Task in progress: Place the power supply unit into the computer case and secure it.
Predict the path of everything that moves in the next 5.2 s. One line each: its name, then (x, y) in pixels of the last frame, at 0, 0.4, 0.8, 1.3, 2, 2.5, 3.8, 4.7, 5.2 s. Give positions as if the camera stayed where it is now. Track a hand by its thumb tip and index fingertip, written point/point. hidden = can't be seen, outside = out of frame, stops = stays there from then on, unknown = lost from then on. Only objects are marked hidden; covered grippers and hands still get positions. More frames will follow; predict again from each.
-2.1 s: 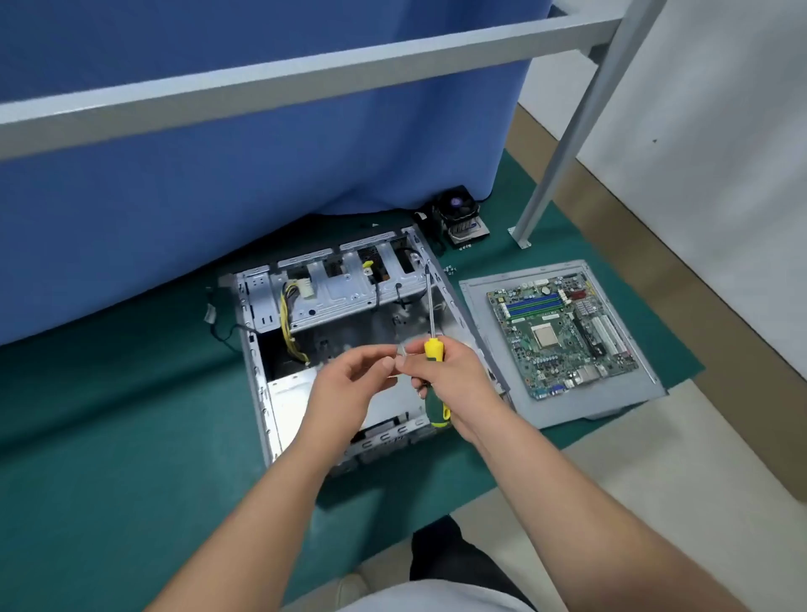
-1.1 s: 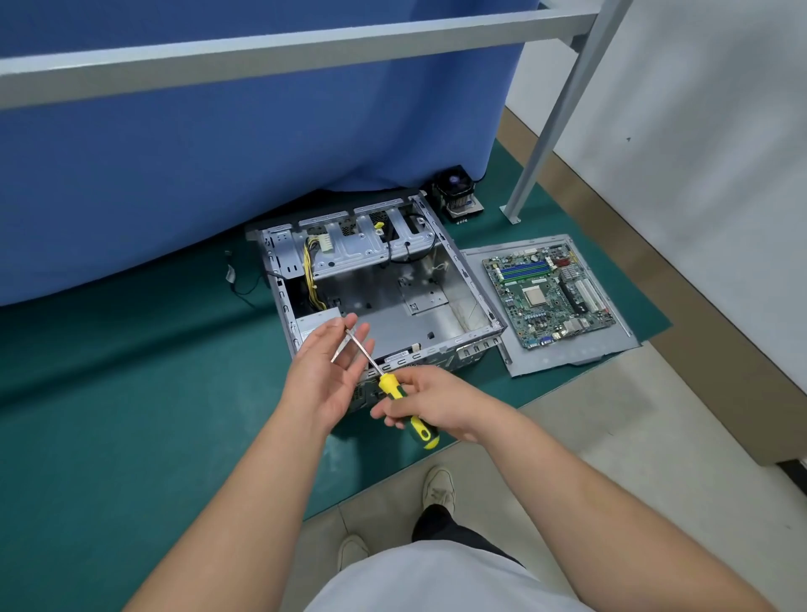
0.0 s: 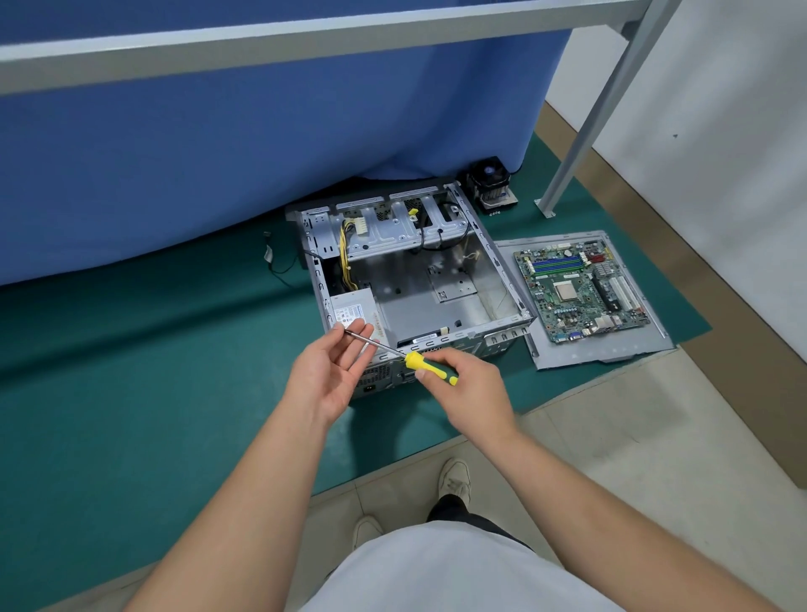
yellow and green screwdriver: (415, 361) (392, 389) (373, 463) (377, 450) (374, 449) (372, 449) (374, 446) (369, 447) (368, 444)
small silver screw: (345, 331) (327, 349) (346, 392) (357, 384) stops
left hand: (347, 330)/(356, 328) (329, 347)/(333, 346) (348, 391)/(353, 390) (358, 383)/(363, 382) (356, 384)/(358, 383) (367, 413)/(374, 397) (369, 412)/(367, 393) (366, 413)/(353, 386) (363, 413)/(352, 385)
right hand: (420, 370)/(421, 358) (393, 402)/(399, 401) (369, 471)/(368, 481) (374, 456)/(369, 463) (370, 455)/(366, 466) (373, 451)/(361, 463) (380, 439)/(360, 464) (361, 436)/(353, 461) (368, 440)/(355, 464)

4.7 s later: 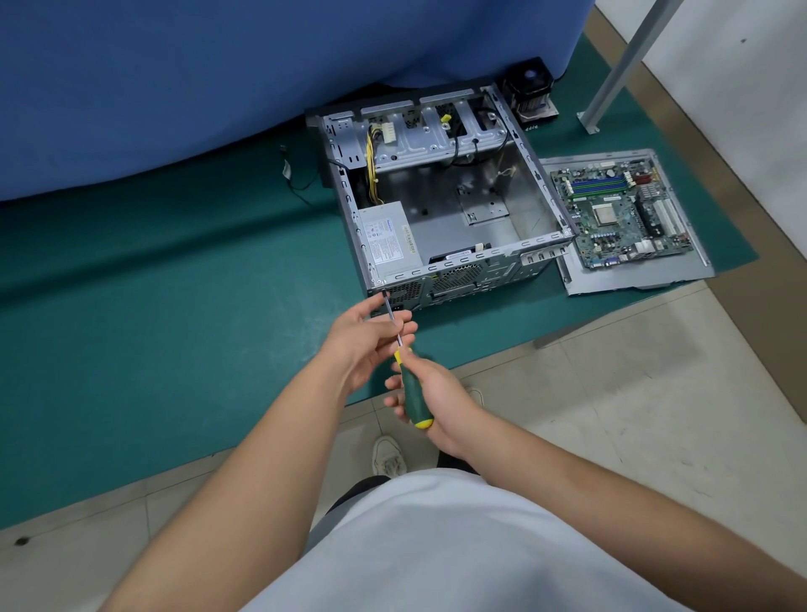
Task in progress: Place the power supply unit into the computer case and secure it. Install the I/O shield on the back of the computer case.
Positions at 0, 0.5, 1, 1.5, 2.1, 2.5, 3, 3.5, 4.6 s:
yellow and green screwdriver: (403, 358) (403, 356) (410, 354) (413, 356) (410, 357) (416, 346) (551, 178) (547, 190) hidden
left hand: (400, 328)/(385, 302) (397, 328)/(384, 301) (406, 319)/(383, 299) (401, 327)/(383, 301) (404, 318)/(383, 297) (409, 297)/(394, 280) (422, 186)/(419, 161) (406, 184)/(398, 151) (376, 157)/(374, 157)
right hand: (396, 348)/(388, 372) (403, 352)/(391, 374) (412, 343)/(398, 366) (406, 344)/(400, 373) (403, 345)/(406, 366) (414, 328)/(415, 349) (540, 193)/(538, 196) (545, 200)/(552, 206) (524, 172)/(532, 148)

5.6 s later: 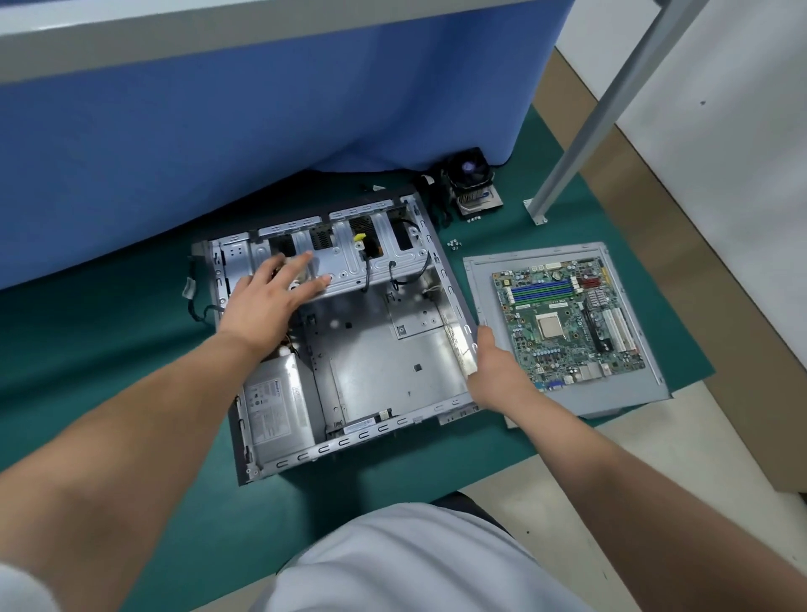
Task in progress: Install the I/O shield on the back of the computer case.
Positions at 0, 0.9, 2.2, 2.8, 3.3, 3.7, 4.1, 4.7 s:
open metal computer case: (347, 334) (320, 350) (306, 361) (303, 379) (299, 385) (301, 388) (300, 394) (293, 379)
yellow and black power cable bundle: (288, 346) (278, 463) stops
left hand: (264, 312)/(319, 274) (255, 384)/(272, 325) (300, 386)/(264, 402) (305, 404)/(276, 421) (303, 412)/(272, 427) (306, 414)/(274, 430) (313, 318)/(305, 330) (300, 251)/(297, 268)
right hand: (485, 376)/(477, 330) (454, 274)/(437, 274) (401, 374)/(416, 373) (402, 375)/(418, 374) (396, 381)/(413, 379) (384, 377)/(397, 373) (380, 366)/(396, 369) (420, 227)/(417, 216)

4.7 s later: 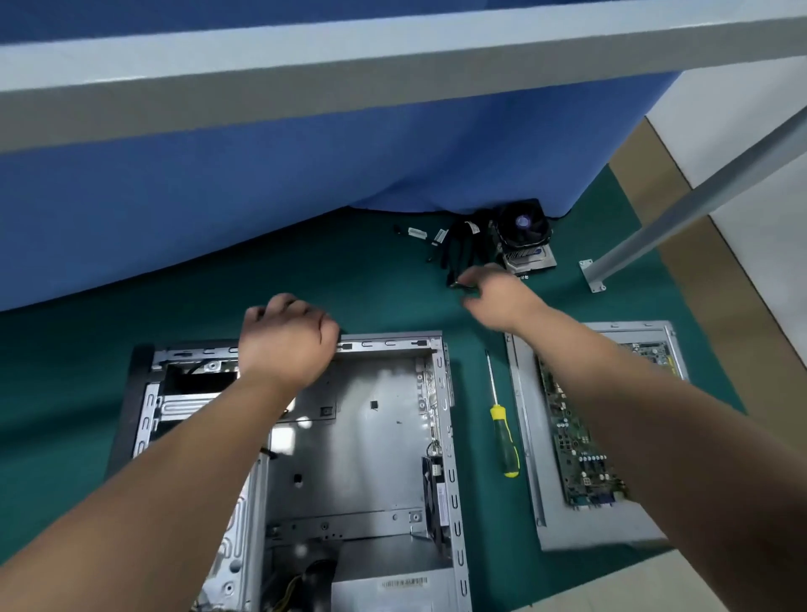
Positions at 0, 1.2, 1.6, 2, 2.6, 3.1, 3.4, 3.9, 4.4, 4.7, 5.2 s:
short black cable with port connector: (431, 242) (449, 246) (392, 416) (392, 464) (403, 485) (402, 498) (394, 484) (411, 486) hidden hidden hidden
left hand: (318, 320)/(312, 334) (332, 311)/(327, 316) (340, 422)/(370, 390) (352, 474)/(367, 459) (396, 488)/(391, 472) (404, 503)/(400, 471) (396, 488)/(387, 472) (414, 495)/(412, 492) (406, 506)/(415, 507) (409, 506)/(418, 502) (411, 508)/(435, 510)
right hand: (463, 296)/(459, 278) (460, 311)/(449, 287) (408, 431)/(405, 414) (411, 463)/(401, 447) (411, 466)/(413, 467) (417, 473)/(413, 481) (431, 448)/(425, 451) (462, 482)/(445, 491) (464, 485)/(445, 486) (464, 484)/(447, 480) (473, 473)/(458, 471)

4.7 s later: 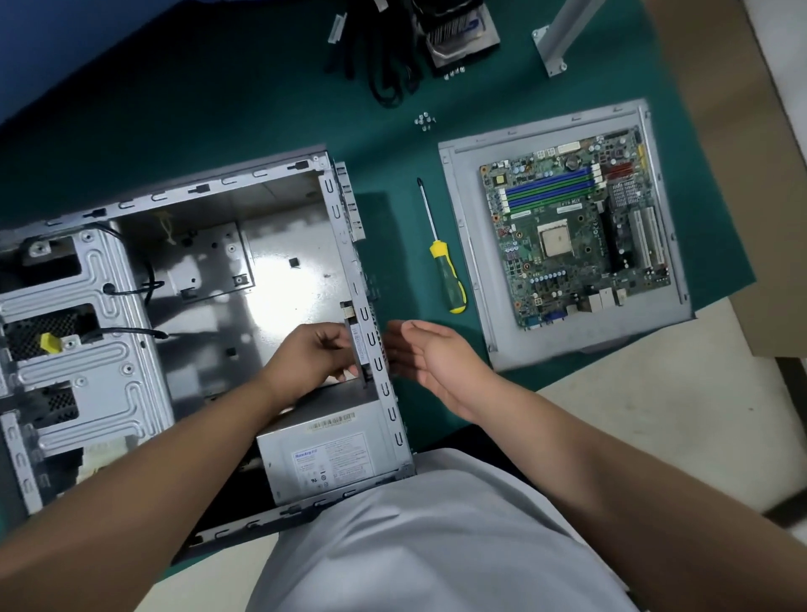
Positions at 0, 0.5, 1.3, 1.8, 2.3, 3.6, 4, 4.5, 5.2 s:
small silver screw: hidden hidden hidden hidden hidden hidden hidden (435, 121) (408, 315)
right hand: (401, 329)/(386, 328) (412, 316)/(400, 317) (407, 323)/(397, 322) (404, 326)/(393, 325) (403, 325)/(392, 322) (427, 200)/(413, 200) (450, 129)/(446, 122) (454, 119)/(441, 117) (410, 324)/(407, 315)

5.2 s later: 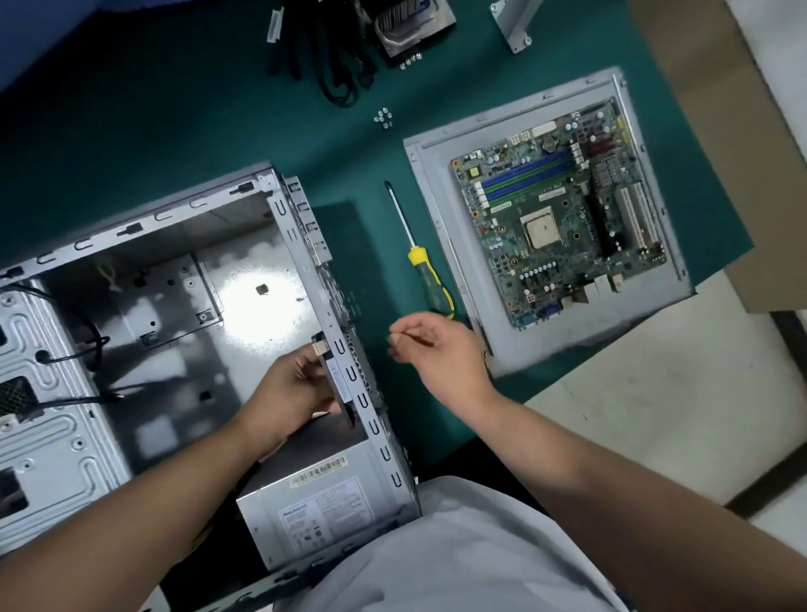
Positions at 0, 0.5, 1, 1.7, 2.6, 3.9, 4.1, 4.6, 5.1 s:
small silver screw: (391, 333) (383, 353) (365, 354) (366, 356) (365, 359) (365, 360) (365, 360) (366, 359) hidden
right hand: (394, 342)/(389, 334) (383, 362)/(382, 354) (365, 361)/(364, 356) stops

